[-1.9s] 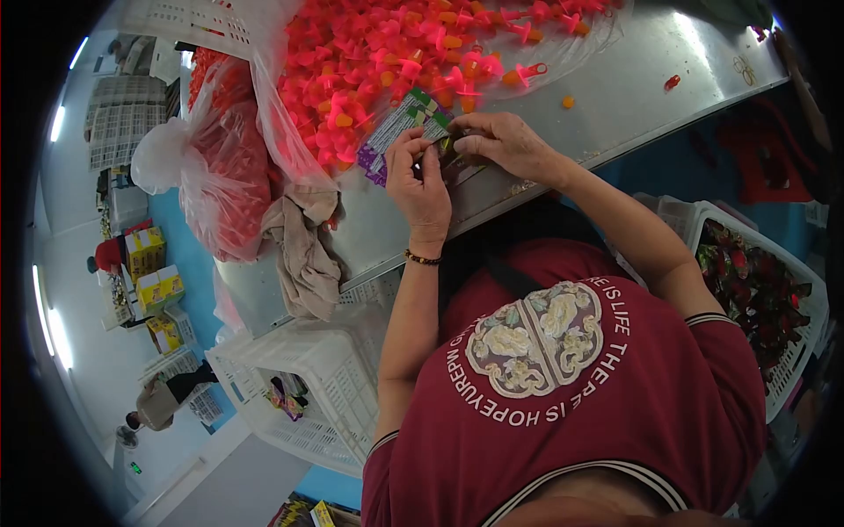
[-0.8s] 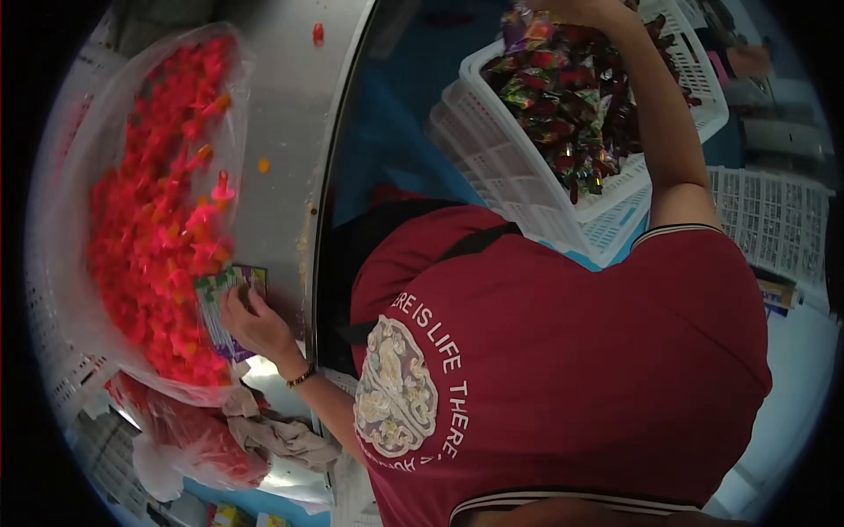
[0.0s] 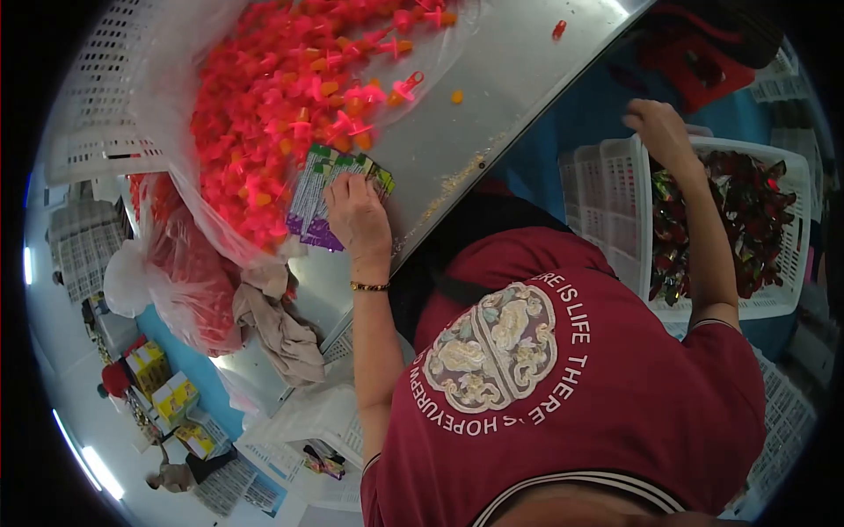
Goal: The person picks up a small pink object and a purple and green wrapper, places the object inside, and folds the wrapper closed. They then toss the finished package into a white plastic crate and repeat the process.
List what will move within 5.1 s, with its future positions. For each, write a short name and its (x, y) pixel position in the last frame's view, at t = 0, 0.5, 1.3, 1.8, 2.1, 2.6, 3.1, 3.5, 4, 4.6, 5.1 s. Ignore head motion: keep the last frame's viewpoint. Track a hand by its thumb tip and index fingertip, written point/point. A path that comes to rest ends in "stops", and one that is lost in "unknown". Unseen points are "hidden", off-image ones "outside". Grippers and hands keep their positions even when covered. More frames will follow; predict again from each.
purple and green wrapper: (346, 200) (346, 200) (352, 200) (349, 201) (349, 200) (347, 202) (348, 199) (344, 202) (338, 198) (345, 217) (393, 76)
pink pacifier-shaped candy: (404, 90) (395, 95) (357, 163) (363, 168) (358, 169) (374, 175) (362, 174) (357, 180) hidden hidden hidden
left hand: (369, 184)/(362, 179) (363, 181)/(357, 175) (348, 190)/(345, 189) (341, 189)/(340, 189) (344, 188)/(342, 188) (351, 191)/(346, 187) (351, 187)/(344, 183) (346, 192)/(340, 190) (327, 191)/(325, 192) (285, 216)/(282, 211) (337, 215)/(331, 209)
right hand: (630, 118)/(632, 114) (412, 85)/(411, 77) (375, 161)/(388, 156) (383, 167)/(386, 158) (379, 171)/(385, 164) (385, 167)/(390, 160) (373, 175)/(375, 169) (365, 179)/(367, 173) (353, 178)/(347, 170) (348, 179)/(332, 171) (402, 86)/(402, 73)

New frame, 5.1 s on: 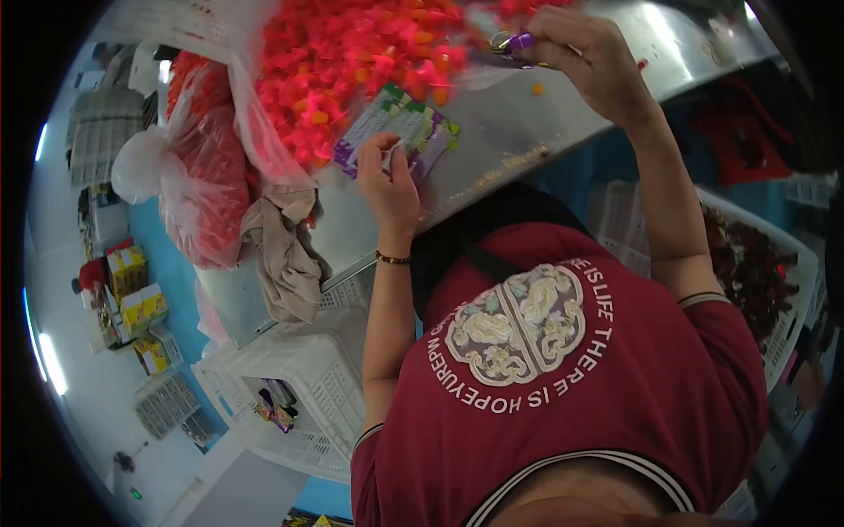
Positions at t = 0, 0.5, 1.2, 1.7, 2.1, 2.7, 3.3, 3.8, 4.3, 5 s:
purple and green wrapper: (508, 43) (754, 220) hidden hidden hidden hidden hidden hidden hidden hidden
left hand: (397, 153)/(393, 146) (429, 153)/(426, 140) (435, 146)/(424, 135) (429, 147)/(418, 135) stops
right hand: (523, 51)/(524, 42) (758, 220)/(760, 218) (670, 151)/(674, 152) (745, 77)/(736, 88) outside outside outside outside (413, 20)/(406, 6) (468, 80)/(459, 73)

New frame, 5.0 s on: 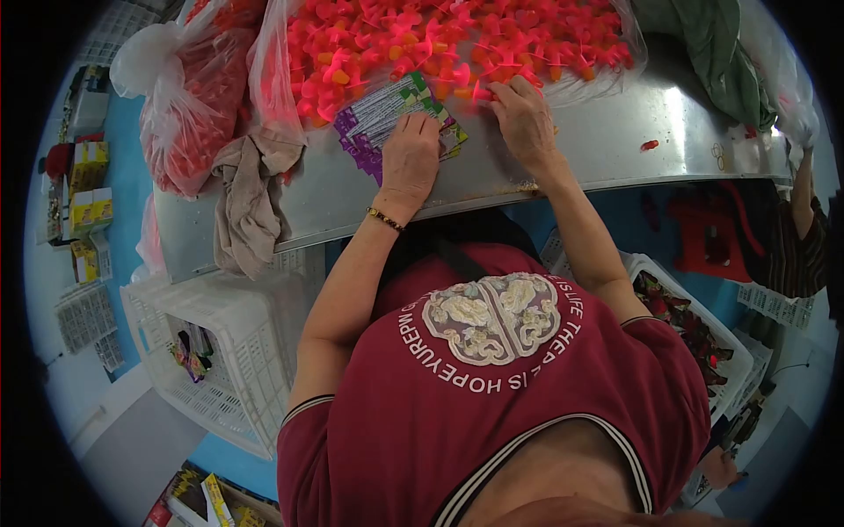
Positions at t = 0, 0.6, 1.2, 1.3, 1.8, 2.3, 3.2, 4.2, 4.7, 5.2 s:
purple and green wrapper: (409, 138) (411, 138) (412, 140) (410, 140) (412, 139) (417, 141) (428, 129) (656, 262) (690, 321) hidden
pink pacifier-shaped candy: (477, 94) (466, 107) (455, 119) (458, 125) (462, 113) (462, 136) hidden hidden hidden hidden
left hand: (432, 138)/(435, 130) (423, 131)/(422, 127) (423, 131)/(420, 127) (421, 129)/(419, 125) (424, 129)/(423, 125) (430, 129)/(429, 125) (440, 118)/(436, 117) (434, 143)/(434, 122) (434, 142)/(435, 124) (437, 130)/(437, 125)
right hand: (496, 100)/(491, 89) (478, 125)/(478, 124) (469, 135)/(473, 131) (477, 138)/(482, 135) (482, 126)/(485, 127) (485, 141)/(484, 137) (463, 119)/(456, 109) (688, 246)/(686, 238) (676, 316)/(676, 314) (570, 129)/(574, 132)

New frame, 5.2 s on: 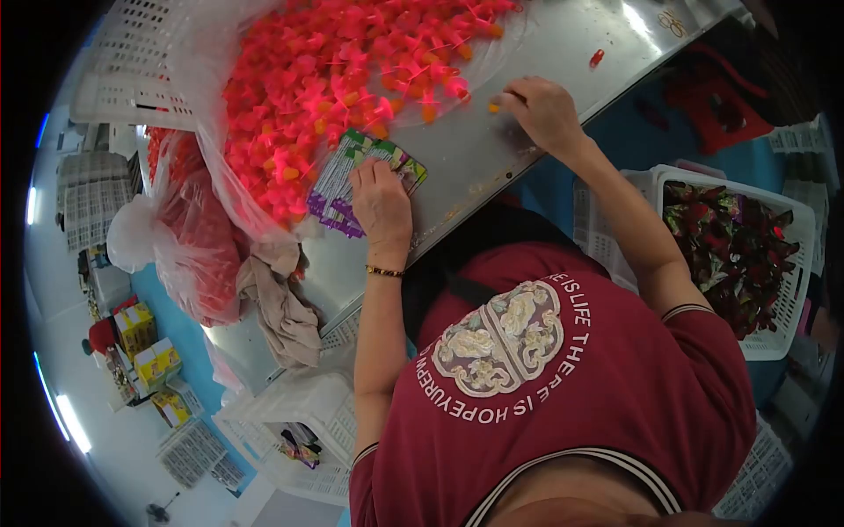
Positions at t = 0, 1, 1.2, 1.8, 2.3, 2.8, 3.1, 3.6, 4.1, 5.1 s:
purple and green wrapper: (372, 191) (370, 185) (370, 185) (370, 185) (371, 183) (503, 126) (693, 176) hidden hidden hidden
pink pacifier-shaped candy: (455, 86) (402, 154) (387, 148) hidden hidden hidden hidden hidden hidden hidden
left hand: (390, 172)/(387, 167) (374, 180)/(371, 181) (373, 180)/(370, 181) (384, 181)/(381, 176) (376, 172)/(374, 171) (393, 187)/(381, 173) (394, 182)/(383, 168) (401, 176)/(395, 167) (399, 175)/(390, 164) (402, 159)/(396, 158)
right hand: (501, 98)/(509, 96) (423, 156)/(428, 150) (413, 156)/(416, 152) (412, 162)/(411, 157) (403, 159)/(399, 149) (503, 86)/(501, 79) (687, 156)/(687, 148) (711, 263)/(712, 266) (477, 85)/(478, 78) (437, 129)/(434, 118)

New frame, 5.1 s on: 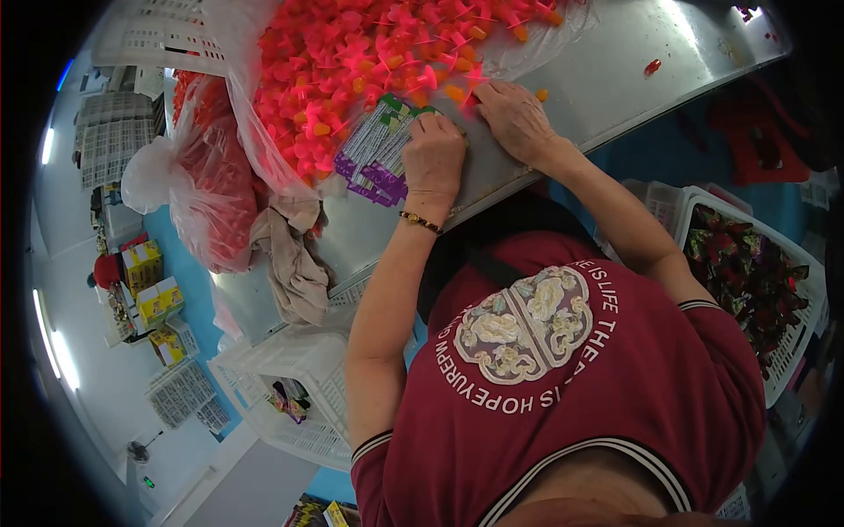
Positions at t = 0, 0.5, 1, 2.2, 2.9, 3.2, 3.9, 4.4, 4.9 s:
purple and green wrapper: (402, 158) (408, 157) (410, 155) (411, 151) (622, 217) (595, 131) (715, 321) hidden hidden
pink pacifier-shaped candy: (466, 97) (437, 114) (444, 119) hidden hidden hidden hidden hidden hidden
left hand: (440, 131)/(435, 129) (419, 135)/(416, 130) (424, 132)/(419, 135) (428, 135)/(425, 133) (369, 143)/(364, 143) (439, 155)/(432, 142) (441, 151)/(435, 142) (437, 143)/(426, 138) (438, 134)/(429, 128)
right hand: (481, 107)/(480, 95) (456, 124)/(454, 112) (465, 125)/(464, 118) (446, 125)/(428, 110) (569, 116)/(545, 113) (646, 108)/(649, 104) (691, 336)/(691, 336) (556, 125)/(553, 112) (495, 87)/(499, 80)

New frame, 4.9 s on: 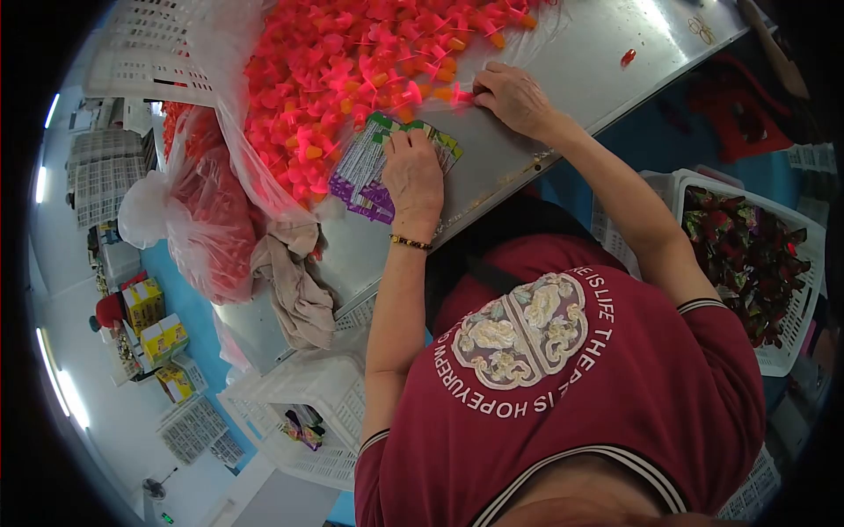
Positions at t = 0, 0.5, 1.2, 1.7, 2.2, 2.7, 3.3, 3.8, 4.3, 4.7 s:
purple and green wrapper: (398, 174) (403, 171) (404, 171) (405, 172) (405, 171) (404, 169) (399, 168) (393, 174) (512, 172) (606, 76)
pink pacifier-shaped candy: (455, 95) (447, 113) (439, 133) (440, 130) (443, 142) hidden hidden hidden hidden hidden
left hand: (428, 146)/(419, 141) (427, 144)/(419, 143) (414, 152)/(412, 149) (417, 150)/(412, 149) (419, 156)/(416, 153) (414, 156)/(412, 154) (401, 152)/(399, 152) (396, 157)/(393, 156) (380, 173)/(372, 168) (421, 174)/(411, 163)
right hand: (478, 95)/(482, 88) (469, 112)/(475, 105) (462, 133)/(464, 125) (466, 133)/(470, 123) (464, 135)/(465, 127) (445, 144)/(443, 133) (430, 149)/(425, 138) (421, 150)/(417, 139) (472, 114)/(460, 116) (619, 103)/(615, 96)

